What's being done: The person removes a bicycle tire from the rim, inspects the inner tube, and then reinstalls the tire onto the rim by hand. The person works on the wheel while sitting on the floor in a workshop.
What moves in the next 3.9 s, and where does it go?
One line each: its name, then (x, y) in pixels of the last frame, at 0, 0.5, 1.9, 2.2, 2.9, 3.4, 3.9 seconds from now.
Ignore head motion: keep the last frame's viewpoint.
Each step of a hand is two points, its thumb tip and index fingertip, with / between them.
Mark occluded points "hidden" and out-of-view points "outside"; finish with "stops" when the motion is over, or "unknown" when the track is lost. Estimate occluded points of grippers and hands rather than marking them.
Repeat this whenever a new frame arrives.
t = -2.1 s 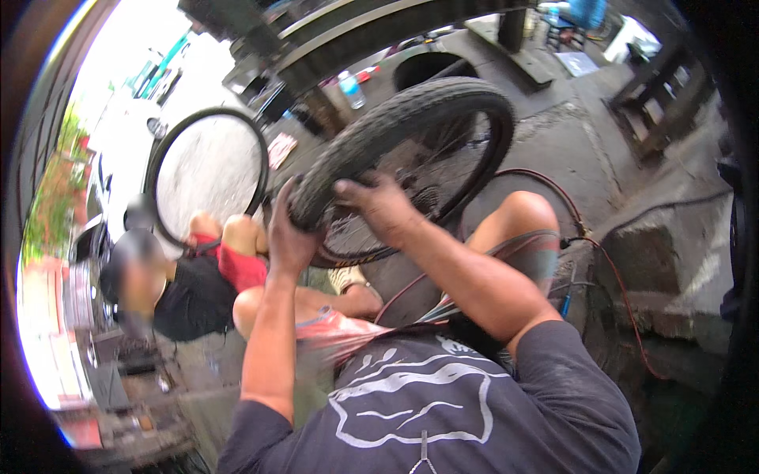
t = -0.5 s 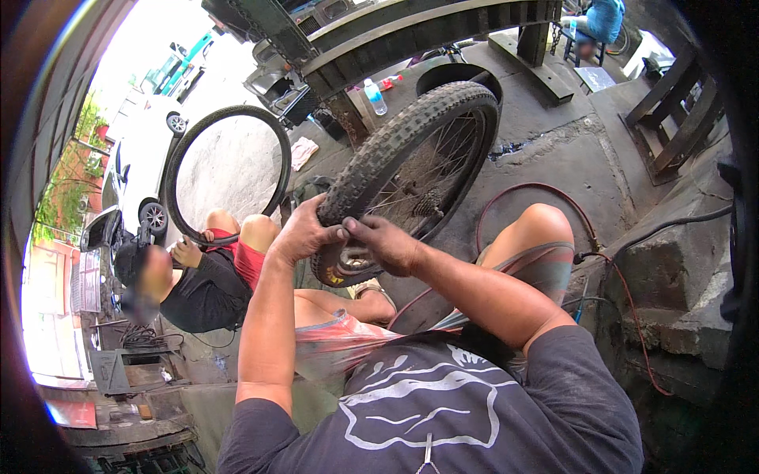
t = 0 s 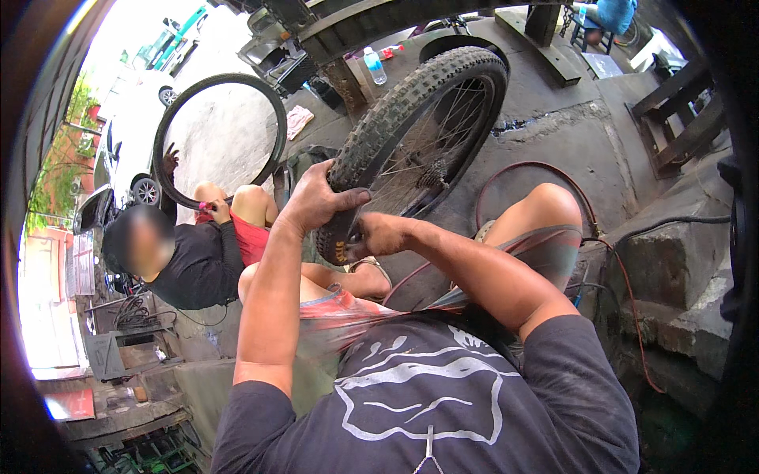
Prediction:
bicycle wheel with knobby black tire: (413, 160) (395, 151) (394, 143) (374, 154) (356, 169) (366, 174) (359, 181)
left hand: (370, 196)/(348, 172) (327, 197)/(320, 177) (340, 168)/(325, 125) (357, 139)/(348, 95) (361, 122)/(360, 105) (380, 96)/(382, 77) (368, 101)/(374, 81)
right hand: (351, 258)/(337, 239) (420, 199)/(424, 192) (416, 106)/(429, 95) (416, 124)/(420, 99) (375, 234)/(355, 202) (277, 155)/(272, 163) (286, 158)/(287, 167)

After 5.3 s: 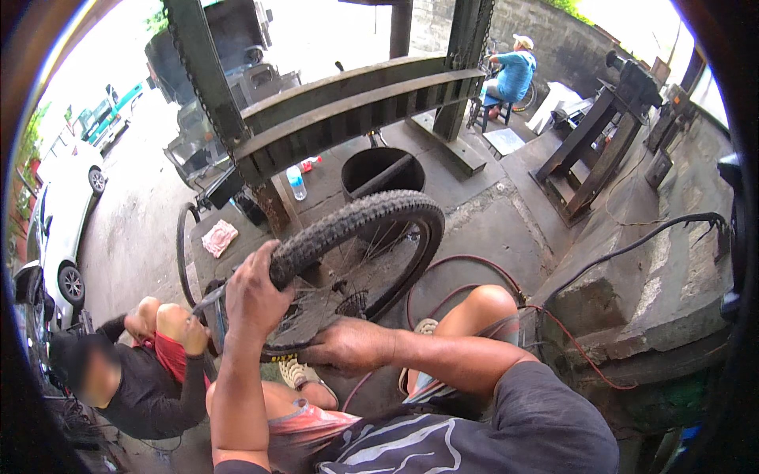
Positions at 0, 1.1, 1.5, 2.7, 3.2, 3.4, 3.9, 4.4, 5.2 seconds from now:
bicycle wheel with knobby black tire: (338, 273) (303, 303) (306, 302) (287, 322) (322, 284) (324, 284) (326, 281) (317, 272) (320, 267)
limp black inner tube: (211, 302) (211, 302) (211, 302) (172, 286) (337, 78) (402, 147) (481, 223) (416, 308) (400, 304)
left hand: (288, 281)/(274, 242) (300, 279)/(293, 246) (295, 274)/(292, 247) (299, 264)/(295, 243) (282, 260)/(264, 223) (264, 258)/(252, 225) (257, 262)/(244, 227) (232, 271)/(216, 243) (236, 258)/(227, 237)
right hand: (323, 368)/(311, 360) (321, 355)/(299, 349) (319, 354)/(308, 346) (93, 327)/(80, 300) unknown

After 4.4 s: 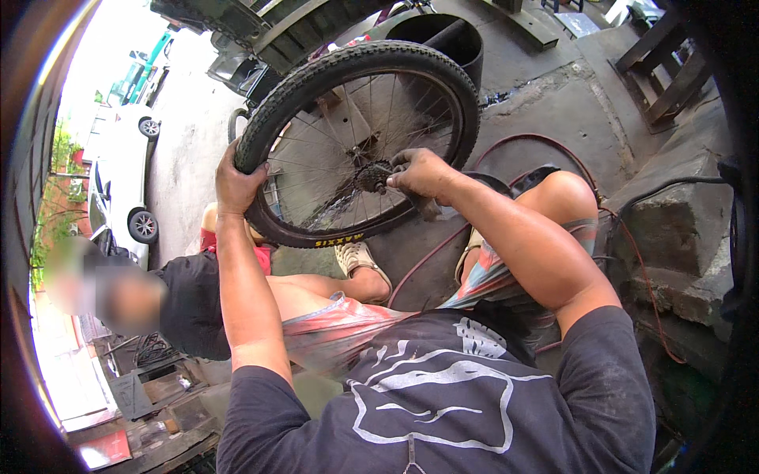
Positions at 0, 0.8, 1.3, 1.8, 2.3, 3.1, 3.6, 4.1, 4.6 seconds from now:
bicycle wheel with knobby black tire: (358, 148) (361, 142) (369, 150) (373, 157) (368, 153) (360, 157) (361, 153) (364, 145) (373, 143)
limp black inner tube: (480, 190) (470, 184) (481, 185) (501, 195) (488, 182) (467, 160) (460, 172) (470, 158) (481, 142)
left hand: (264, 162)/(244, 138) (263, 147)/(253, 129) (286, 136)/(268, 115) (340, 131)/(317, 94) (324, 132)/(300, 95) (257, 194)/(239, 168) (246, 189)/(230, 149) (238, 173)/(227, 148) (256, 188)/(243, 177)
right hand: (386, 182)/(391, 165) (380, 173)/(384, 164) (399, 192)/(397, 189) (474, 256)/(475, 245) unknown

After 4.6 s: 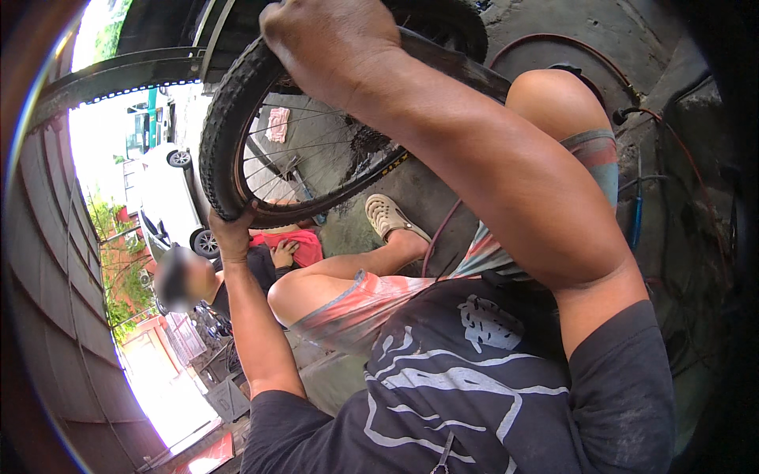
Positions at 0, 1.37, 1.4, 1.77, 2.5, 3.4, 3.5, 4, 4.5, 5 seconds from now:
bicycle wheel with knobby black tire: (332, 116) (302, 165) (301, 166) (286, 152) (324, 117) (318, 125) (315, 128) (313, 130) (304, 127) (354, 81)
limp black inner tube: (457, 65) (430, 114) (427, 115) (406, 100) hidden (410, 104) (402, 107) (400, 105) (393, 111) (453, 79)
left hand: (253, 200)/(239, 194) (237, 231)/(210, 215) (237, 233)/(210, 218) (231, 237)/(207, 230) (257, 173)/(211, 133) (229, 182)/(220, 159) (228, 187)/(219, 166) (234, 195)/(223, 178) (260, 131)/(226, 84) (307, 191)/(293, 177)
right hand: (291, 31)/(294, 25) (391, 74)/(374, 43) (384, 73)/(370, 48) (315, 50)/(308, 29) (289, 35)/(294, 33) (317, 47)/(319, 37) (304, 62)/(308, 47) (305, 80)/(296, 56) (300, 24)/(293, 16) outside

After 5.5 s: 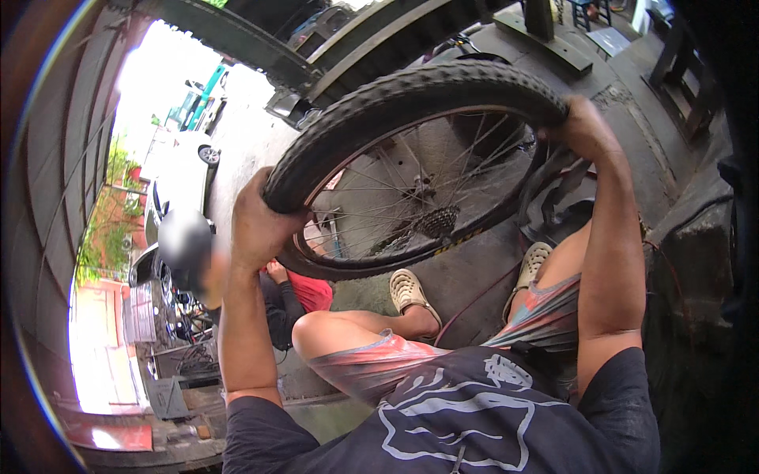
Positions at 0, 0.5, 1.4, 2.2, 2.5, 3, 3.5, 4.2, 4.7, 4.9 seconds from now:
bicycle wheel with knobby black tire: (413, 175) (410, 221) (393, 232) (386, 233) (385, 234) (382, 237) (374, 239) (369, 236) (366, 241) (377, 231)
limp black inner tube: (551, 196) (532, 224) (489, 249) (510, 262) (470, 280) (408, 307) (410, 275) (394, 256) stops
left hand: (310, 213)/(293, 182) (362, 210)/(349, 178) (372, 211)/(371, 195) (370, 201)/(365, 185) (368, 196)/(367, 179) (374, 194)/(378, 178) (371, 212)/(376, 196) (372, 225)/(377, 208) (371, 226)/(378, 211) (370, 215)/(379, 198)
right hand: (542, 137)/(545, 118) (505, 196)/(518, 184) (505, 242)/(499, 220) (506, 302)/(497, 290) (478, 322)/(469, 307) (453, 339)/(427, 345) (439, 272)/(435, 277) (425, 238)/(411, 240) (434, 229)/(406, 221) (422, 222)/(395, 210)

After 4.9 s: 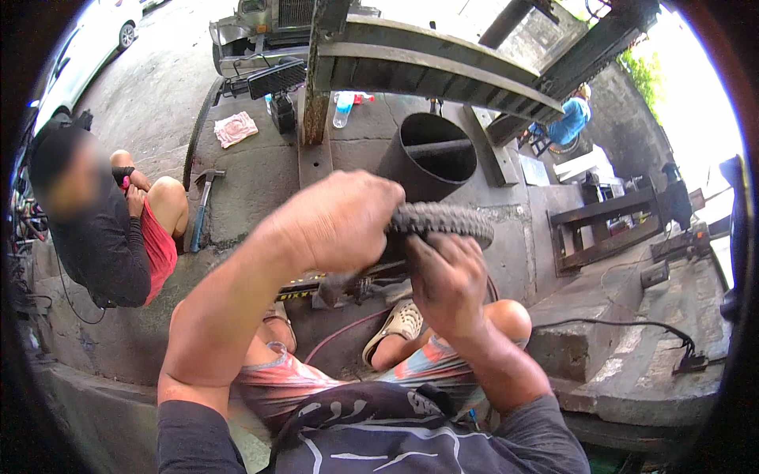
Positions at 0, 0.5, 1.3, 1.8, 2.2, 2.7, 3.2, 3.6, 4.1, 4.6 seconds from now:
bicycle wheel with knobby black tire: (362, 246) (372, 242) (374, 238) (373, 235) (370, 235) (373, 235) (375, 227) (374, 226) (366, 225) (369, 231)
limp black inner tube: (374, 278) (361, 284) (365, 277) (360, 275) (356, 280) (353, 279) (353, 275) (351, 273) (353, 278) (360, 282)
left hand: (367, 227)/(377, 212) (343, 180)/(363, 155) (341, 174)/(358, 150) (340, 171)/(355, 148) (336, 176)/(359, 150) (334, 177)/(367, 134) (326, 162)/(371, 118) (341, 161)/(381, 125) (332, 163)/(366, 119) (329, 168)/(362, 121)
right hand: (417, 261)/(406, 239) (402, 208)/(386, 195) (384, 203)/(381, 197) (388, 197)/(385, 188) (397, 212)/(380, 192) (389, 217)/(381, 180) (373, 209)/(371, 167) (378, 207)/(370, 165) (391, 186)/(366, 156) (386, 186)/(372, 163)

